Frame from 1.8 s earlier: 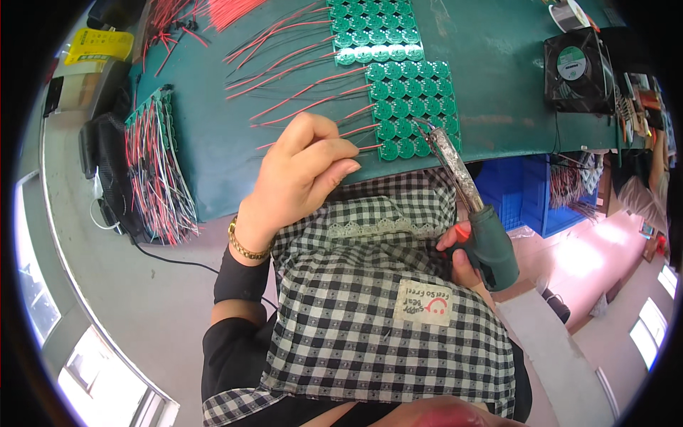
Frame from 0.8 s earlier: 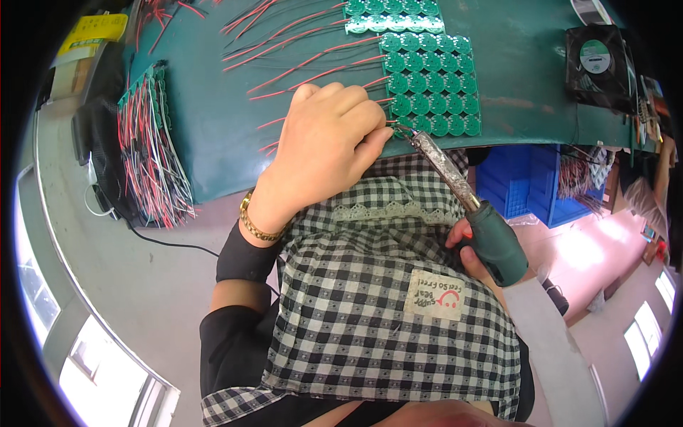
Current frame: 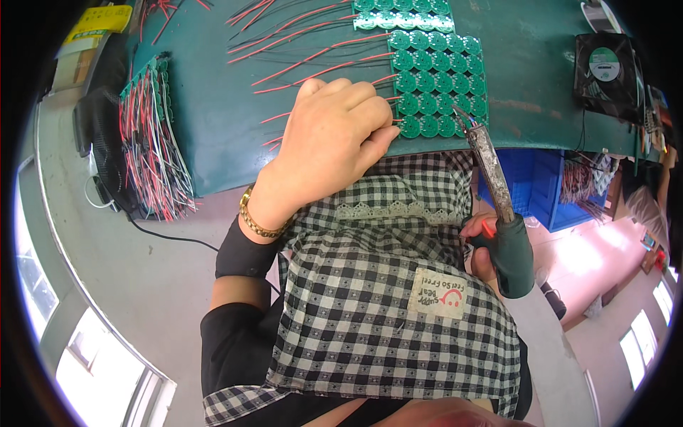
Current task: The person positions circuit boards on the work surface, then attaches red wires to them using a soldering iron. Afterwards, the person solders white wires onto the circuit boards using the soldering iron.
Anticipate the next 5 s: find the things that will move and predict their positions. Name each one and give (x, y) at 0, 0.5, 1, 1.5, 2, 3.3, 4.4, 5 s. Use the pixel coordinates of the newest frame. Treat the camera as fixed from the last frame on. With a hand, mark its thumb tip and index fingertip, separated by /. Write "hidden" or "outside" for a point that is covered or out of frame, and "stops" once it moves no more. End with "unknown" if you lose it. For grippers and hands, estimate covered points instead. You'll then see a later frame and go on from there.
green soldering gun with orange trigger: (507, 222) (526, 211) (547, 143) (537, 115) (564, 113) (522, 180) (547, 171) (517, 84)
green panel of round circuit boards: (439, 85) (439, 85) (422, 95) (403, 83) (422, 48) (381, 116) stops
small bunch of white wires: hidden hidden hidden hidden hidden hidden outside (281, 9)
left hand: (385, 130)/(375, 132) (370, 139)/(359, 145) (399, 154)/(398, 65) (378, 144)/(390, 67) (408, 114)/(411, 39) unknown
right hand: (474, 250)/(478, 219) (494, 240)/(499, 213) (514, 188)/(510, 138) (505, 164)/(497, 121) (533, 150)/(531, 111) (483, 204)/(494, 178) (505, 203)/(520, 172) (484, 153)/(480, 102)

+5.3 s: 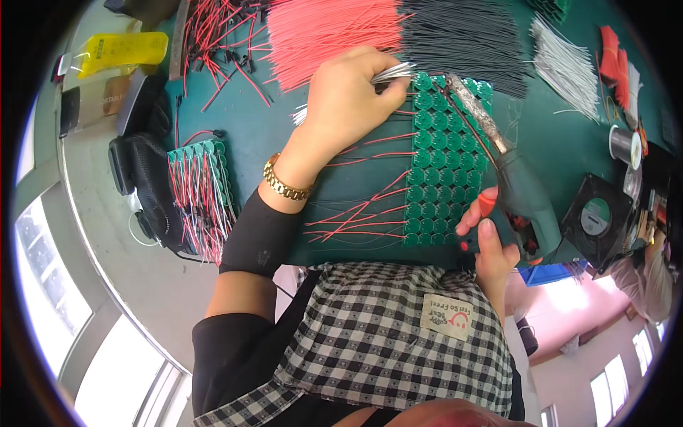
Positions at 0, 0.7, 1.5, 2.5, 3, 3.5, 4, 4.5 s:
green soldering gun with orange trigger: (512, 173) (497, 168) (521, 175) (497, 181) (488, 175) (484, 172) (504, 186) (492, 187)
small bunch of white wires: (381, 77) (377, 75) (380, 75) (369, 81) (375, 80) (377, 80) (378, 79) (374, 92)
left hand: (401, 79)/(396, 68) (394, 77)/(388, 68) (395, 81)/(390, 69) (377, 83)/(375, 76) (389, 87)/(387, 79) (388, 86)/(386, 79) (388, 84)/(386, 77) (389, 95)/(385, 86)
right hand: (481, 220)/(487, 189) (466, 222)/(470, 207) (489, 228)/(494, 192) (468, 230)/(475, 198) (456, 222)/(456, 214) (453, 222)/(456, 212) (471, 237)/(479, 200) (460, 236)/(468, 204)

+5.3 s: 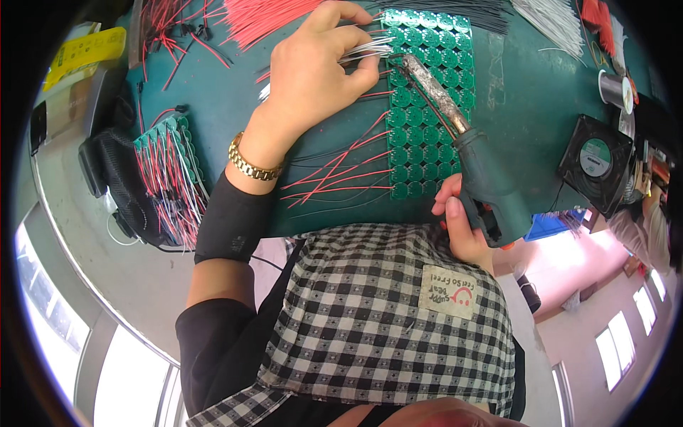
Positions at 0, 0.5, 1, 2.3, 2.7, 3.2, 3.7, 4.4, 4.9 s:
green soldering gun with orange trigger: (474, 149) (501, 161) (496, 168) (475, 164) (500, 181) (486, 175) (467, 168) (467, 162) (488, 170)
small bunch of white wires: (356, 52) (355, 53) (361, 60) (365, 76) (362, 73) (326, 9) (365, 75) (375, 71) (374, 68)
left hand: (371, 55)/(369, 43) (371, 54)/(368, 44) (377, 65)/(371, 56) (384, 82)/(379, 71) (376, 80)/(373, 67) (347, 29)/(351, 25) (381, 86)/(373, 80) (385, 84)/(377, 80) (383, 79)/(377, 75)
right hand: (442, 201)/(444, 187) (463, 211)/(469, 174) (464, 216)/(473, 180) (452, 214)/(453, 197) (470, 230)/(474, 192) (458, 219)/(463, 186) (439, 209)/(444, 193) (440, 206)/(444, 196) (455, 208)/(466, 184)

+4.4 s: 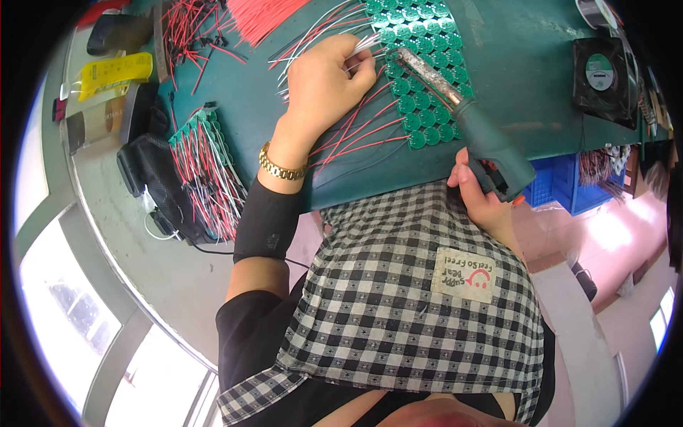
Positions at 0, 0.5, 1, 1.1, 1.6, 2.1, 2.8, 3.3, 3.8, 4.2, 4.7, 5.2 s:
green soldering gun with orange trigger: (473, 120) (494, 121) (488, 127) (477, 126) (468, 132) (478, 135) (510, 142) (485, 151) (472, 152) (476, 155) (483, 159) (493, 176)
small bunch of white wires: (354, 50) (353, 48) (346, 55) (345, 64) (344, 66) (346, 63) (292, 49) (347, 76) (348, 83) (344, 82) (312, 67) (358, 113)
left hand: (367, 59)/(360, 58) (363, 55)/(358, 53) (355, 58)/(351, 55) (359, 66)/(353, 64) (357, 71)/(351, 72) (357, 70)/(350, 71) (306, 51)/(299, 42) (356, 85)/(347, 88) (356, 92)/(348, 92) (352, 90)/(344, 90) (321, 71)/(321, 69) (363, 116)/(359, 112)
right hand: (455, 172)/(457, 160) (470, 170)/(474, 141) (469, 179)/(468, 142) (464, 180)/(461, 144) (457, 186)/(456, 172) (464, 189)/(460, 163) (495, 197)/(489, 147) (476, 205)/(471, 164) (463, 203)/(456, 184) (463, 209)/(459, 165) (472, 212)/(471, 169) (473, 227)/(472, 181)

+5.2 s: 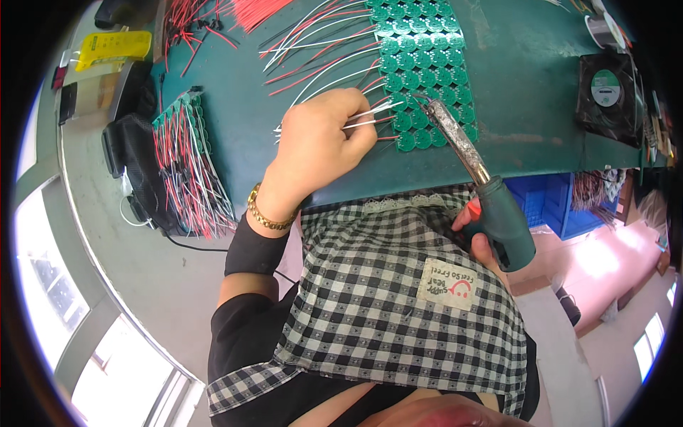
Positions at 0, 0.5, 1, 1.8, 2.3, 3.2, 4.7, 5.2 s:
green soldering gun with orange trigger: (490, 192) (478, 189) (486, 191) (470, 187) (491, 188) (489, 194) (491, 196) (490, 211)
small bunch of white wires: (357, 116) (359, 115) (355, 115) (355, 108) (356, 106) (341, 100) (345, 127) (353, 132)
left hand: (363, 120)/(359, 116) (362, 115)/(360, 117) (360, 114)/(358, 114) (358, 110)/(356, 108) (358, 109)/(357, 106) (352, 99)/(354, 94) (361, 120)/(355, 116) (369, 128)/(367, 123)
right hand: (467, 243)/(467, 197) (459, 245)/(459, 208) (461, 244)/(463, 200) (452, 227)/(451, 209) (472, 230)/(467, 204) (466, 238)/(470, 199) (468, 244)/(471, 200) (468, 252)/(471, 208)

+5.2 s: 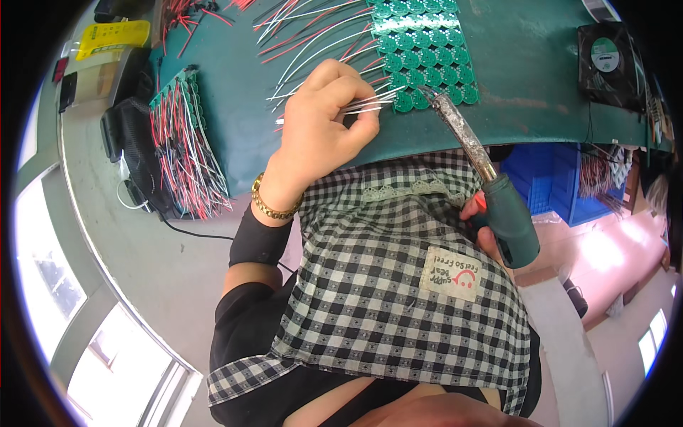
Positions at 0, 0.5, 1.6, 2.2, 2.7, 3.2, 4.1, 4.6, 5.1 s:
green soldering gun with orange trigger: (496, 190) (489, 191) (494, 188) (499, 182) (516, 177) (515, 182) (496, 183) (491, 183) (507, 182)
small bunch of white wires: (352, 108) (359, 117) (354, 117) (351, 110) (351, 112) (353, 114) (383, 109) stops
left hand: (368, 104)/(366, 99) (372, 111)/(370, 106) (371, 114)/(366, 107) (367, 106)/(360, 100) (366, 105)/(361, 100) (369, 108)/(365, 103) (389, 103)/(383, 95) (387, 103)/(382, 91) (387, 103)/(383, 89)
right hand: (474, 234)/(476, 188) (471, 234)/(470, 205) (474, 232)/(474, 197) (473, 219)/(472, 191) (494, 226)/(490, 178) (495, 229)/(490, 187) (480, 233)/(478, 193) (479, 227)/(473, 196) (494, 231)/(484, 199)

